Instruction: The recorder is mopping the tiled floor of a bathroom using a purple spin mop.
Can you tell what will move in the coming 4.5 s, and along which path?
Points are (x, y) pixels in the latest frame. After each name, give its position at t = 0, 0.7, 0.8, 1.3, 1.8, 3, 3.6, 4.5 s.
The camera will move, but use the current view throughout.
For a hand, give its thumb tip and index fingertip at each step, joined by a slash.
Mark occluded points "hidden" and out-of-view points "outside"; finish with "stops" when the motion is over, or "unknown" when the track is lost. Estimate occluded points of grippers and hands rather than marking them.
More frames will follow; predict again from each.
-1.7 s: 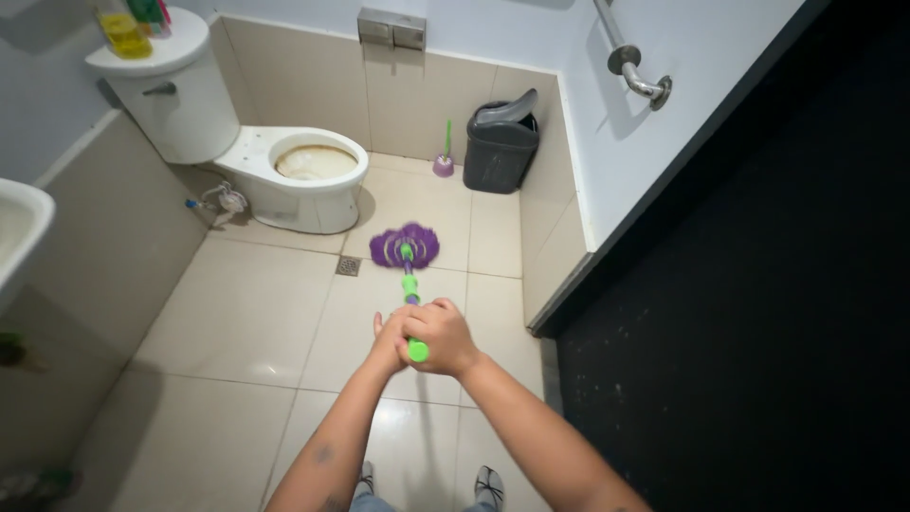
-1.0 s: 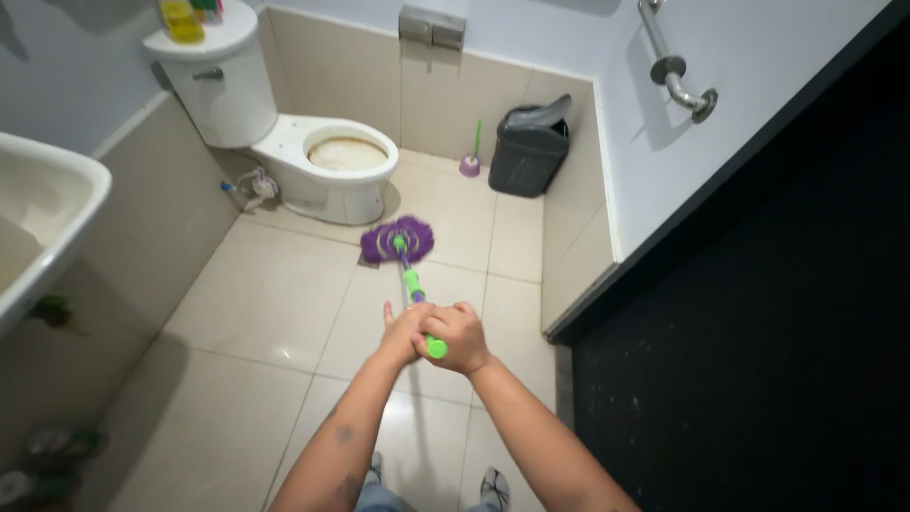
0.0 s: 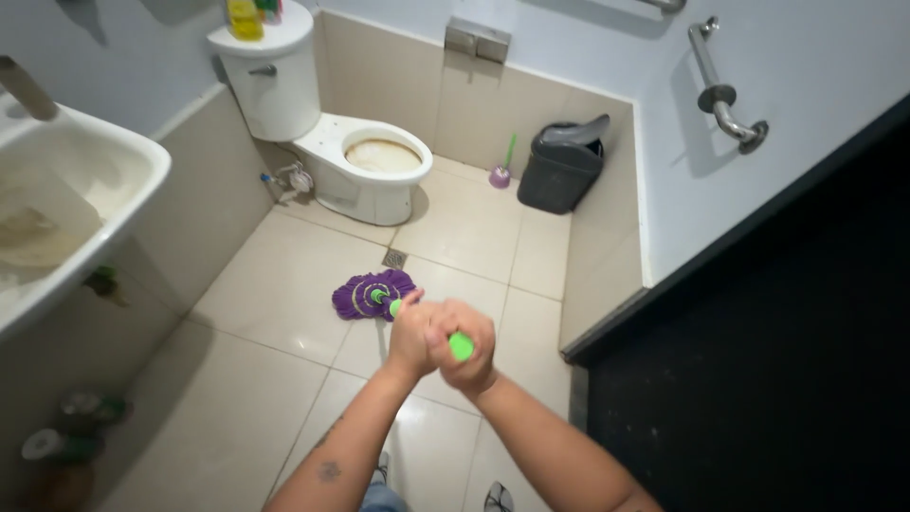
purple spin mop with green handle: (378, 297) (375, 303) (380, 285) (427, 294) (464, 243) (511, 268) (520, 302) (569, 264)
left hand: (456, 332)/(450, 324) (443, 317)/(442, 318) (434, 324)/(431, 322) (494, 316)/(487, 309) (490, 331)/(491, 306) (523, 352)/(524, 343) (566, 331)/(560, 333) (571, 358)/(569, 346)
right hand: (420, 335)/(436, 341) (402, 326)/(421, 334) (395, 334)/(410, 341) (456, 307)/(470, 319) (475, 327)/(480, 325) (503, 350)/(508, 345) (534, 337)/(556, 337) (554, 346)/(561, 355)

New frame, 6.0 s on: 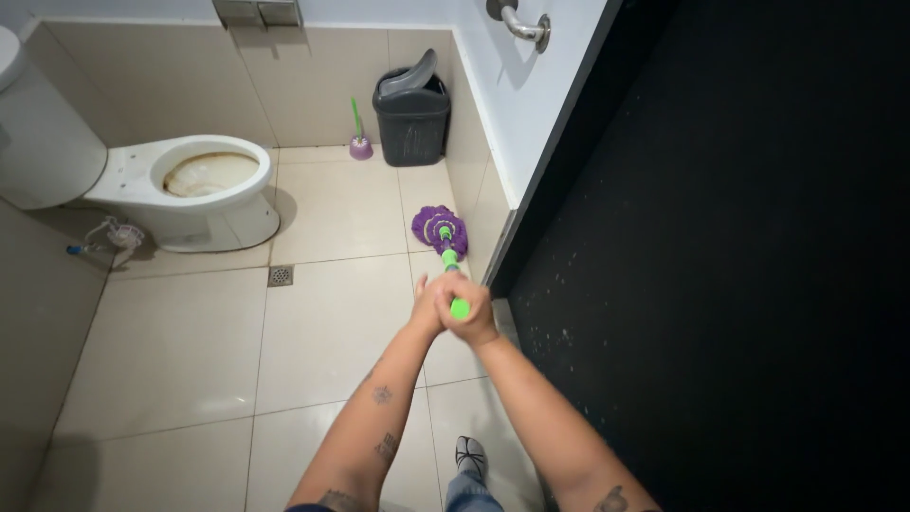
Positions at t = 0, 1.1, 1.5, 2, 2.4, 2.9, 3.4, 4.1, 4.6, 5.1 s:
purple spin mop with green handle: (444, 233) (410, 273) (403, 249) (373, 228) (341, 306) (335, 267) (309, 275) (286, 285) (257, 340) (250, 291)
left hand: (469, 301)/(467, 286) (470, 303)/(468, 294) (454, 326)/(453, 319) (414, 333)/(410, 330) (425, 316)/(417, 311) (409, 290)/(406, 279) (388, 336)/(385, 328) (361, 330)/(356, 323) (359, 337)/(359, 308) (349, 356)/(347, 333)
right hand: (436, 295)/(444, 299) (425, 311)/(446, 307) (419, 329)/(430, 336) (377, 356)/(386, 357) (366, 314)/(379, 323) (358, 280)/(362, 283) (342, 344)/(355, 347) (314, 350)/(328, 353) (311, 346)/(323, 352) (306, 361)/(320, 364)

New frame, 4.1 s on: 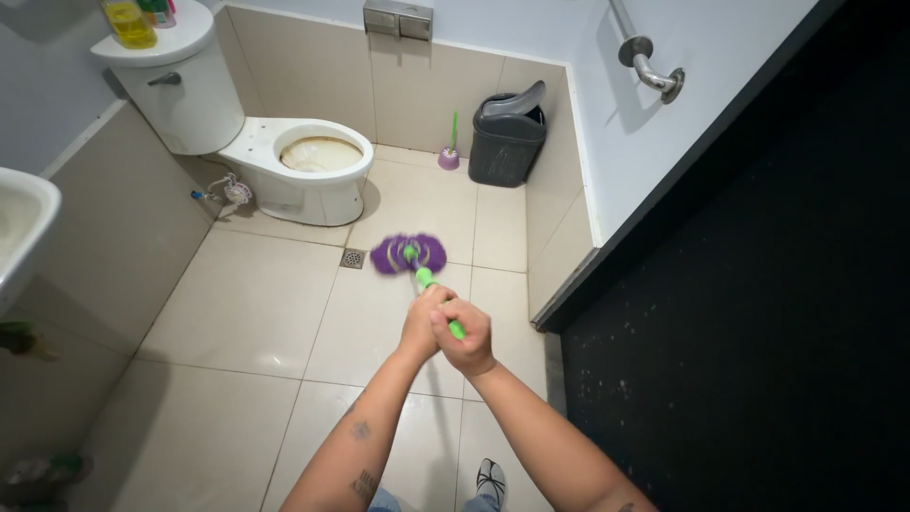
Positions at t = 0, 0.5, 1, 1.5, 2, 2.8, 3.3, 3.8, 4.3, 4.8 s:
purple spin mop with green handle: (411, 255) (392, 293) (382, 252) (357, 237) (349, 299) (388, 274) (407, 264) (432, 217) (443, 249) (466, 284)
left hand: (457, 313)/(453, 305) (470, 316)/(474, 290) (444, 333)/(446, 312) (415, 331)/(415, 312) (429, 323)/(429, 314) (447, 322)/(445, 313) (467, 307)/(459, 273) (456, 338)/(446, 289) (486, 329)/(485, 314) (515, 323)/(510, 314)
right hand: (433, 316)/(442, 322) (449, 308)/(455, 317) (425, 323)/(436, 329) (392, 336)/(400, 337) (395, 339)/(411, 344) (411, 317)/(427, 323) (434, 277)/(451, 290) (458, 306)/(464, 306) (455, 315)/(467, 323) (490, 305)/(502, 315)

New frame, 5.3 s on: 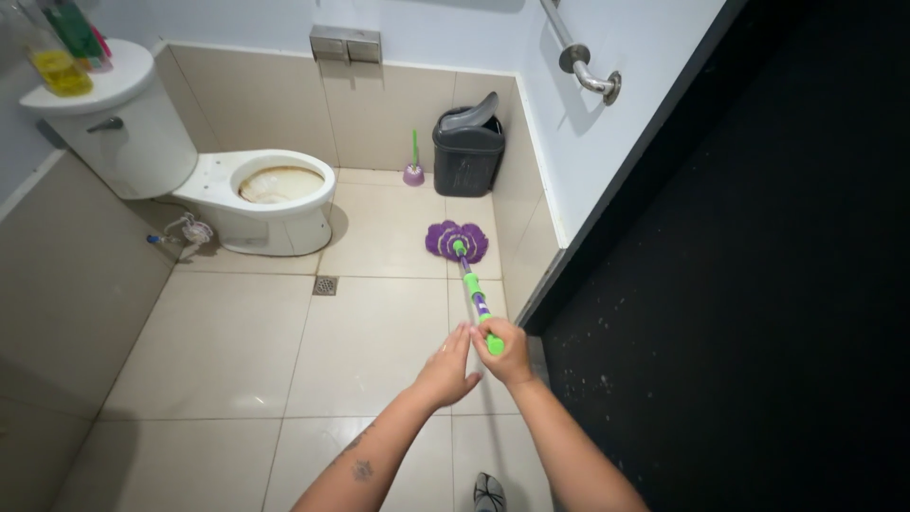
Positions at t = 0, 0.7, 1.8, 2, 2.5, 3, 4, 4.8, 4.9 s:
purple spin mop with green handle: (459, 247) (485, 235) (476, 291) (481, 255) (454, 314) (444, 282) (419, 293) (408, 284) (411, 263)
left hand: (476, 379)/(464, 325) (490, 366)/(478, 308) (517, 372)/(514, 366) (481, 358)/(486, 353) (524, 382)/(527, 373) (503, 371)/(498, 365) (481, 385)/(486, 378) (455, 382)/(457, 373) (441, 380)/(443, 367)
right hand: (471, 328)/(479, 330) (489, 322)/(501, 318) (484, 389)/(497, 390) (450, 385)/(463, 378) (497, 413)/(514, 416) (475, 428)/(498, 392) (450, 410)/(456, 411) (425, 410)/(442, 413) (415, 404)/(426, 402)

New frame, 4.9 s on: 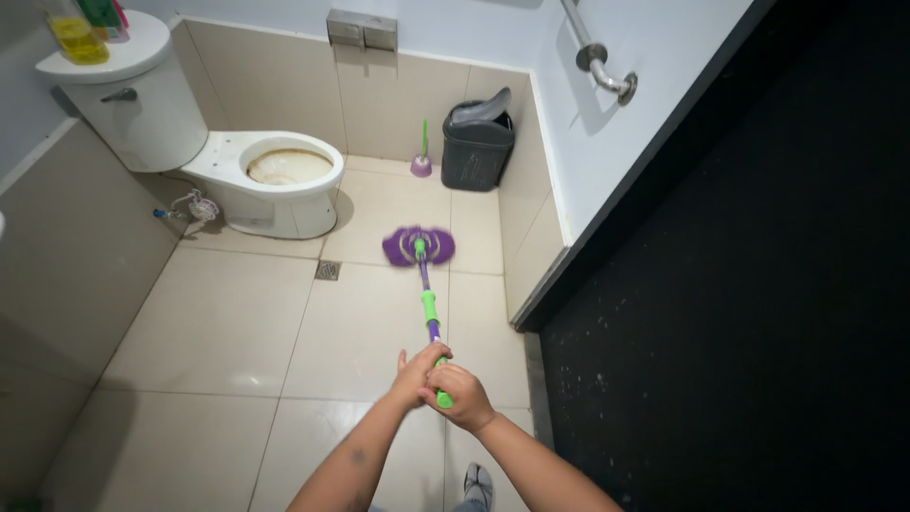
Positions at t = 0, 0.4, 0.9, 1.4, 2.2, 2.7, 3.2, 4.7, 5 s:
purple spin mop with green handle: (421, 250) (408, 305) (396, 243) (376, 257) (350, 265) (380, 312) (384, 268) (455, 252) (476, 306)
left hand: (445, 368)/(447, 356) (482, 373)/(481, 358) (435, 352)/(436, 330) (421, 367)/(421, 352) (427, 366)/(428, 353) (458, 360)/(455, 354) (438, 343)/(435, 328) (480, 342)/(477, 325) (516, 352)/(517, 349)
right hand: (420, 388)/(431, 386) (455, 403)/(469, 409) (416, 358)/(422, 354) (395, 383)/(411, 383) (411, 382)/(420, 384) (423, 390)/(436, 397) (399, 358)/(412, 359) (446, 338)/(457, 341) (477, 361)/(492, 368)

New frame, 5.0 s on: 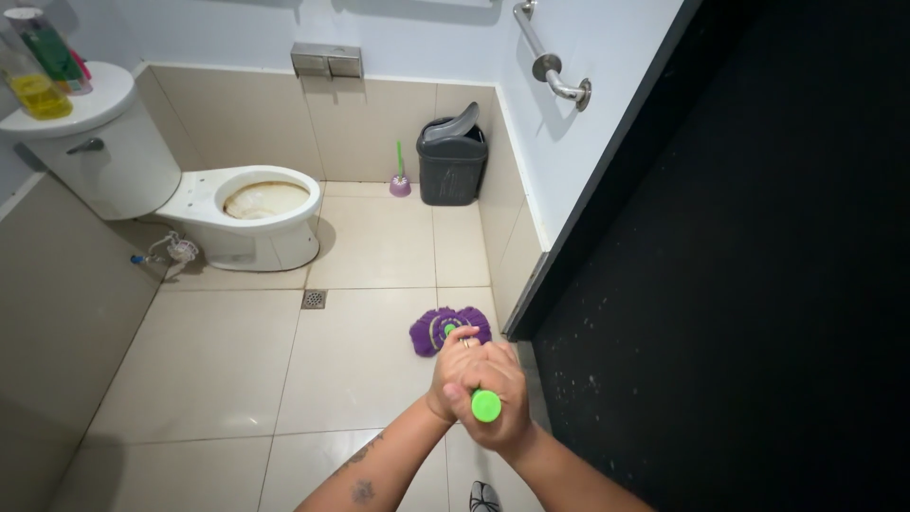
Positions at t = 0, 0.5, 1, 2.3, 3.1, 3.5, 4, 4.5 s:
purple spin mop with green handle: (449, 329) (462, 276) (477, 255) (431, 322) (412, 305) (407, 269) (384, 306) (348, 298)
left hand: (496, 371)/(496, 367) (486, 394)/(489, 366) (497, 371)/(499, 351) (495, 346)/(495, 343) (474, 345)/(478, 340) (452, 352)/(447, 342) (453, 368)/(461, 356) (430, 334)/(430, 309)
right hand: (448, 384)/(464, 390) (463, 395)/(471, 394) (469, 363)/(479, 365) (451, 347)/(464, 356) (429, 365)/(449, 368) (411, 365)/(426, 358) (409, 381)/(427, 380) (368, 392)/(401, 356)

